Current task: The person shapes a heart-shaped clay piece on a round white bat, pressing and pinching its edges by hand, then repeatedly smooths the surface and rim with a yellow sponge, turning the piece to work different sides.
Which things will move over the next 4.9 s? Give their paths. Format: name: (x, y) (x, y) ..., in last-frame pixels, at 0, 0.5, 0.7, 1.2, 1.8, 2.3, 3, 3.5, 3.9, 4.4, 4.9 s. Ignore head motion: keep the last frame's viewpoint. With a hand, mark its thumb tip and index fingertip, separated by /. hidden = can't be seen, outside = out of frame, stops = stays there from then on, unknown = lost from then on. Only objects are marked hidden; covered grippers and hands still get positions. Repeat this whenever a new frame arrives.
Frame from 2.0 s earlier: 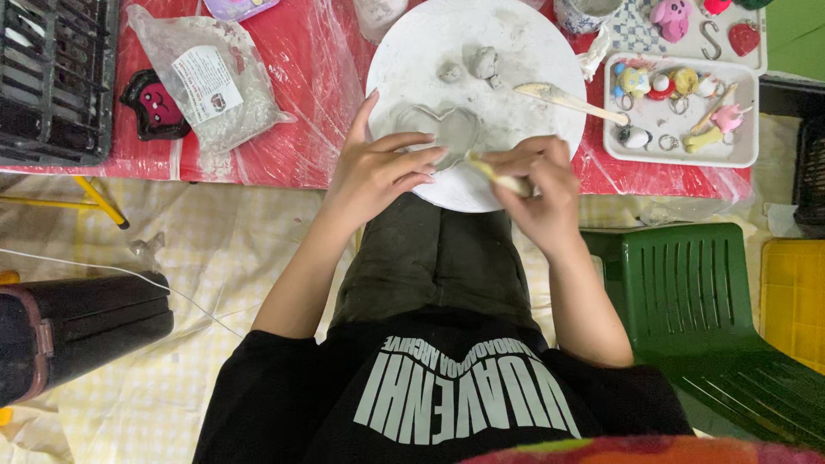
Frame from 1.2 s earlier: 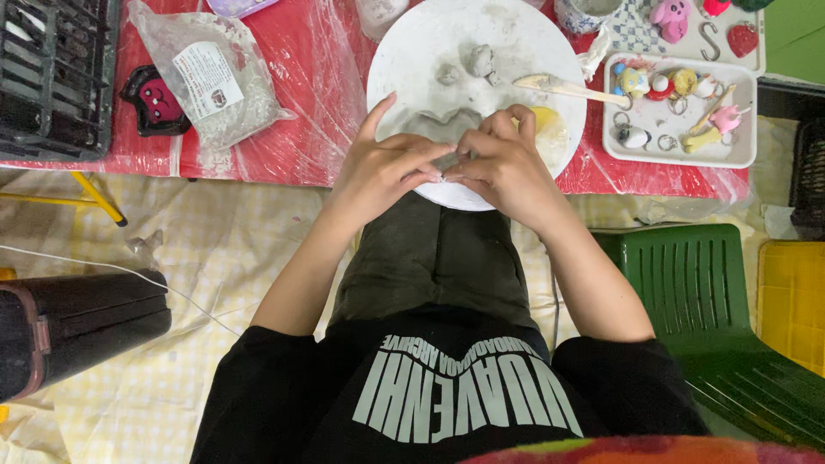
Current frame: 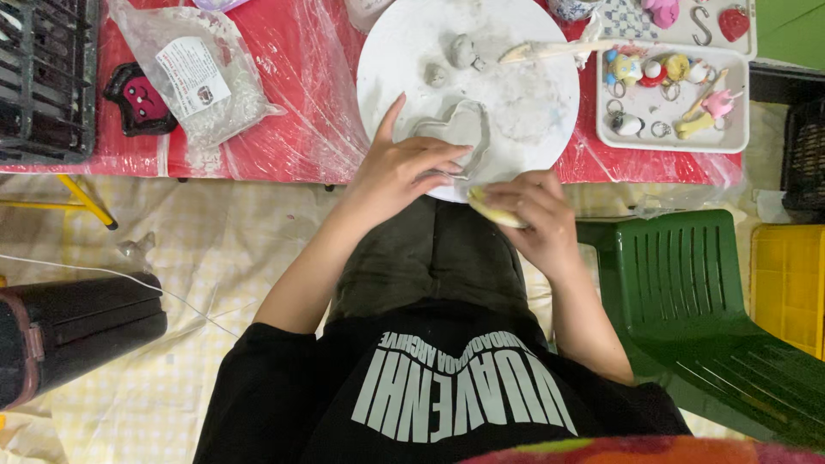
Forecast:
yellow sponge: (495, 209) (489, 207) (493, 200) (503, 196) (479, 189) (474, 184) (471, 189) (446, 171) (519, 96) (507, 88) (518, 119)
heart-shaped clay dish: (451, 137) (463, 136) (462, 135) (452, 135) (447, 135) (446, 135) (432, 134) (425, 130) (439, 135) (451, 139) (451, 140)
left hand: (450, 180)/(467, 145) (464, 181)/(488, 142) (463, 180)/(488, 139) (446, 184)/(468, 146) (446, 180)/(462, 145) (441, 179)/(457, 144) (436, 186)/(443, 133) (426, 182)/(434, 140) (441, 176)/(429, 111) (438, 119)/(444, 75) (462, 97)/(481, 61)
right hand: (483, 215)/(488, 200) (486, 212)/(484, 200) (487, 211)/(486, 197) (490, 204)/(496, 196) (480, 194)/(479, 182) (480, 195)/(478, 181) (470, 199)/(465, 184) (462, 186)/(450, 171) (505, 103)/(509, 86) (494, 102)/(495, 88) (512, 123)/(512, 103)

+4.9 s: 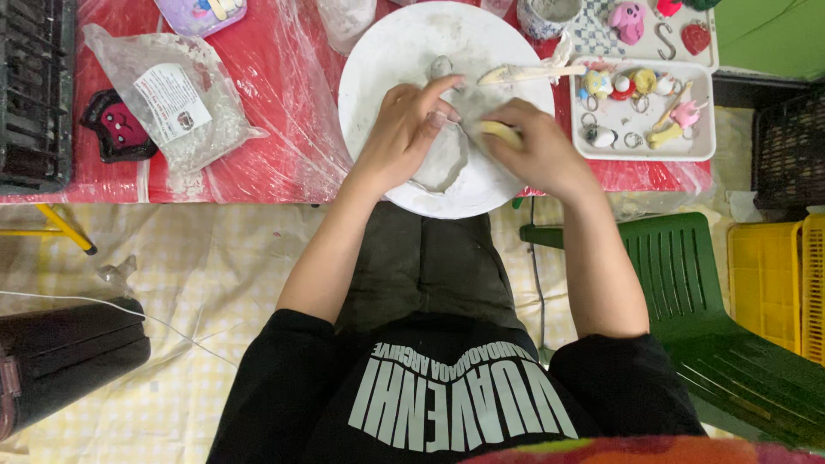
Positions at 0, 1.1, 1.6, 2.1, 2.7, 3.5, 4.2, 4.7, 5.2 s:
yellow sponge: (498, 133) hidden (462, 160) (507, 127) (491, 154) (487, 184) (503, 178) (499, 134) (474, 118)
heart-shaped clay dish: (433, 155) (434, 157) (431, 157) (431, 154) (434, 156) (434, 152) (416, 152) stops
left hand: (442, 114)/(459, 79) (443, 99)/(466, 77) (442, 96)/(468, 81) (397, 113)/(435, 75) (422, 135)/(439, 90) (441, 176)/(450, 147) (442, 183)/(425, 143) (445, 175)/(375, 121) (447, 188)/(375, 120)
right hand: (492, 137)/(491, 118) (470, 148)/(455, 137) (470, 157)/(456, 147) (493, 125)/(504, 104) (484, 146)/(498, 122) (484, 167)/(500, 144) (496, 158)/(515, 138) (484, 128)/(497, 108) (461, 116)/(465, 94)

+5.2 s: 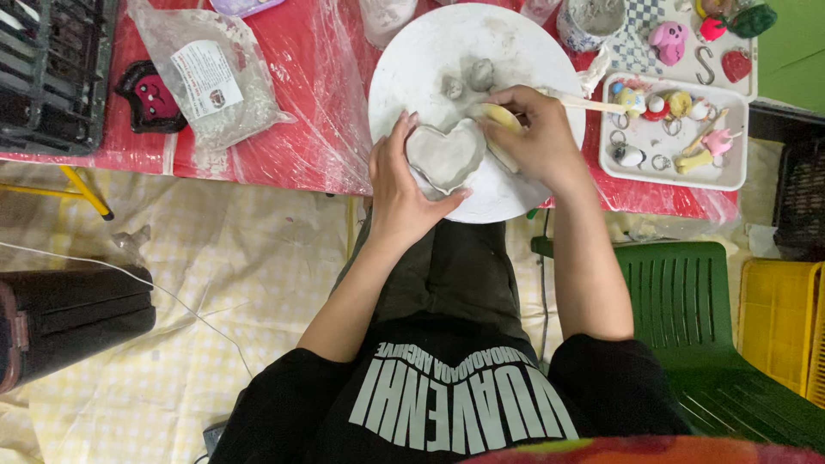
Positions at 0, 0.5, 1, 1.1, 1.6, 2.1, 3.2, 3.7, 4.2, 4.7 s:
yellow sponge: (500, 125) (504, 152) (464, 163) (472, 179) (492, 173) (518, 165) (567, 153) (543, 135) (527, 141) (542, 136)
heart-shaped clay dish: (445, 155) (458, 166) (461, 168) (460, 168) (461, 165) (491, 165) (508, 164) (502, 163) (494, 164) (488, 164)
left hand: (465, 192)/(402, 117) (451, 202)/(423, 116) (456, 205)/(440, 111) (456, 206)/(441, 111) (451, 204)/(445, 116) (492, 208)/(471, 127) (519, 203)/(496, 121) (508, 207)/(488, 111) (499, 208)/(504, 96) (491, 210)/(499, 96)
right hand: (488, 121)/(493, 100) (489, 158)/(485, 139) (461, 179)/(456, 170) (466, 189)/(460, 181) (492, 179)/(481, 171) (523, 176)/(518, 161) (551, 146)/(572, 132) (529, 130)/(546, 114) (519, 147)/(525, 126) (528, 143)/(537, 120)

